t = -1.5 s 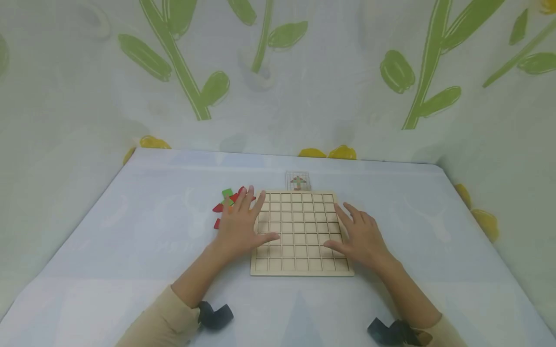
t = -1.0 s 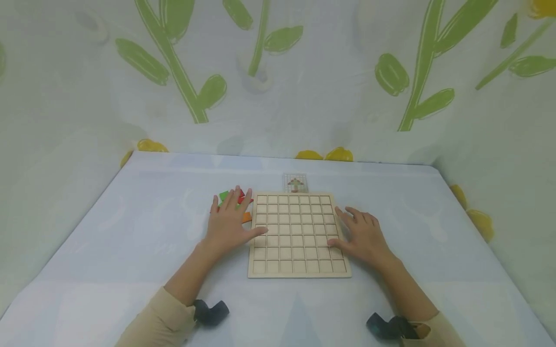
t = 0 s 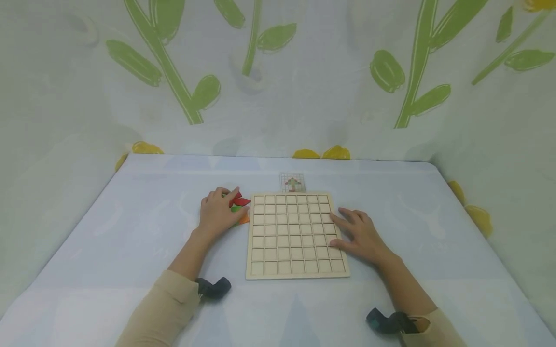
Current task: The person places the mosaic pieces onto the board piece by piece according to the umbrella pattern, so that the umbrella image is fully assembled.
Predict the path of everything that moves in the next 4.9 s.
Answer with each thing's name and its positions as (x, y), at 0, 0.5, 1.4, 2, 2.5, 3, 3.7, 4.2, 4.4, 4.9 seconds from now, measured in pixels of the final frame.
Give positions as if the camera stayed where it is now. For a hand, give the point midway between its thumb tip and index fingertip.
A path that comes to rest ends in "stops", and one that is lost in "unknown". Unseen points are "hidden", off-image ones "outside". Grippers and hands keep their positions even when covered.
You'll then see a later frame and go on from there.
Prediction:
red triangle mosaic piece: (246, 201) (246, 201) (246, 201) (257, 204) (258, 204) (262, 202) (274, 204) (286, 208) (290, 207) (291, 207)
left hand: (240, 197) (244, 201) (245, 205) (258, 206) (258, 205) (265, 204) (276, 205) (289, 209) (293, 209) (295, 209)

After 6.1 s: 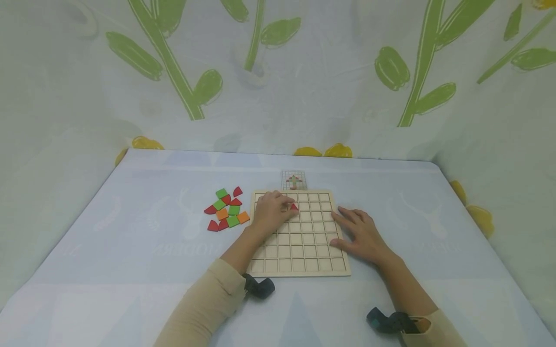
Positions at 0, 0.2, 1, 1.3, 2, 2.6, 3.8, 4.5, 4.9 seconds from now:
red quarter-circle mosaic piece: (237, 191) (237, 191) (237, 191) (237, 191) (237, 191) (236, 192) (245, 194) (254, 201) (263, 205)
left hand: (295, 208) (293, 208) (277, 204) (267, 201) (246, 196) (239, 190) (246, 194) (256, 202) (265, 206)

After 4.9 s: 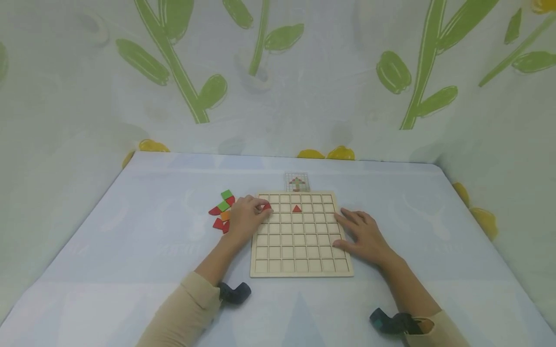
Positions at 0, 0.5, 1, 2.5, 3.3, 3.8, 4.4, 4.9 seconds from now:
red quarter-circle mosaic piece: (267, 206) (277, 211) (284, 215) (287, 218) stops
left hand: (269, 207) (281, 212) (286, 217) (279, 213) (250, 202) (242, 203) (246, 202) (249, 203)

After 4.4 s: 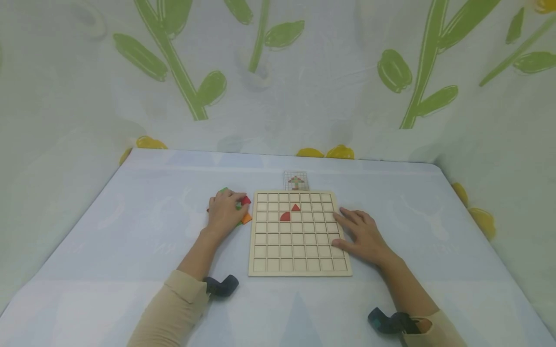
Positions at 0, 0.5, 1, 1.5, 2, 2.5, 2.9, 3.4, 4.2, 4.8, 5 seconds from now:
red quarter-circle mosaic piece: (246, 200) (247, 200) (257, 206) (266, 215) (270, 221) (272, 223) (274, 225) stops
left hand: (245, 200) (248, 201) (258, 207) (267, 217) (272, 224) (274, 227) (275, 228) (272, 230) (242, 219) (222, 220) (217, 220)

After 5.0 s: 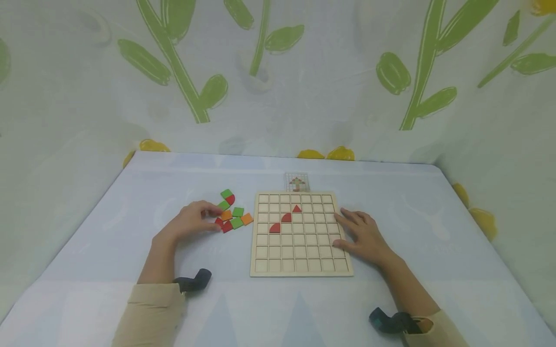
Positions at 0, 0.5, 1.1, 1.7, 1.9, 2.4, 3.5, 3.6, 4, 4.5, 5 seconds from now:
red quarter-circle mosaic piece: (219, 222) (219, 223) (220, 222) (241, 221) (248, 220) (267, 221) (301, 220) (304, 219) (308, 217) stops
left hand: (219, 221) (214, 223) (216, 223) (236, 223) (243, 224) (263, 225) (298, 220) (301, 219) (306, 219) stops

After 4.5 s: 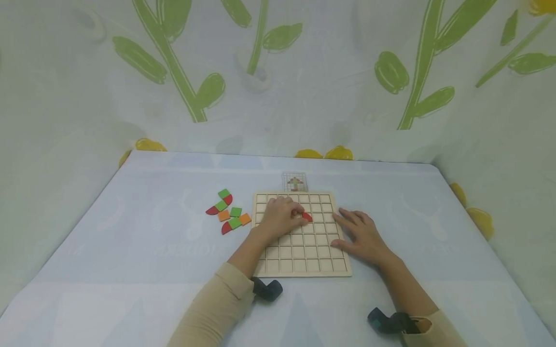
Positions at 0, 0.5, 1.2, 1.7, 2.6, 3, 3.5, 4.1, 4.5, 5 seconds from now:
red quarter-circle mosaic piece: (226, 227) (226, 227) (226, 227) (226, 227) (226, 227) (226, 229) (228, 240) (236, 244) stops
left hand: (305, 217) (304, 217) (286, 212) (267, 212) (231, 226) (224, 231) (222, 244) (229, 245) (232, 248) (234, 248)

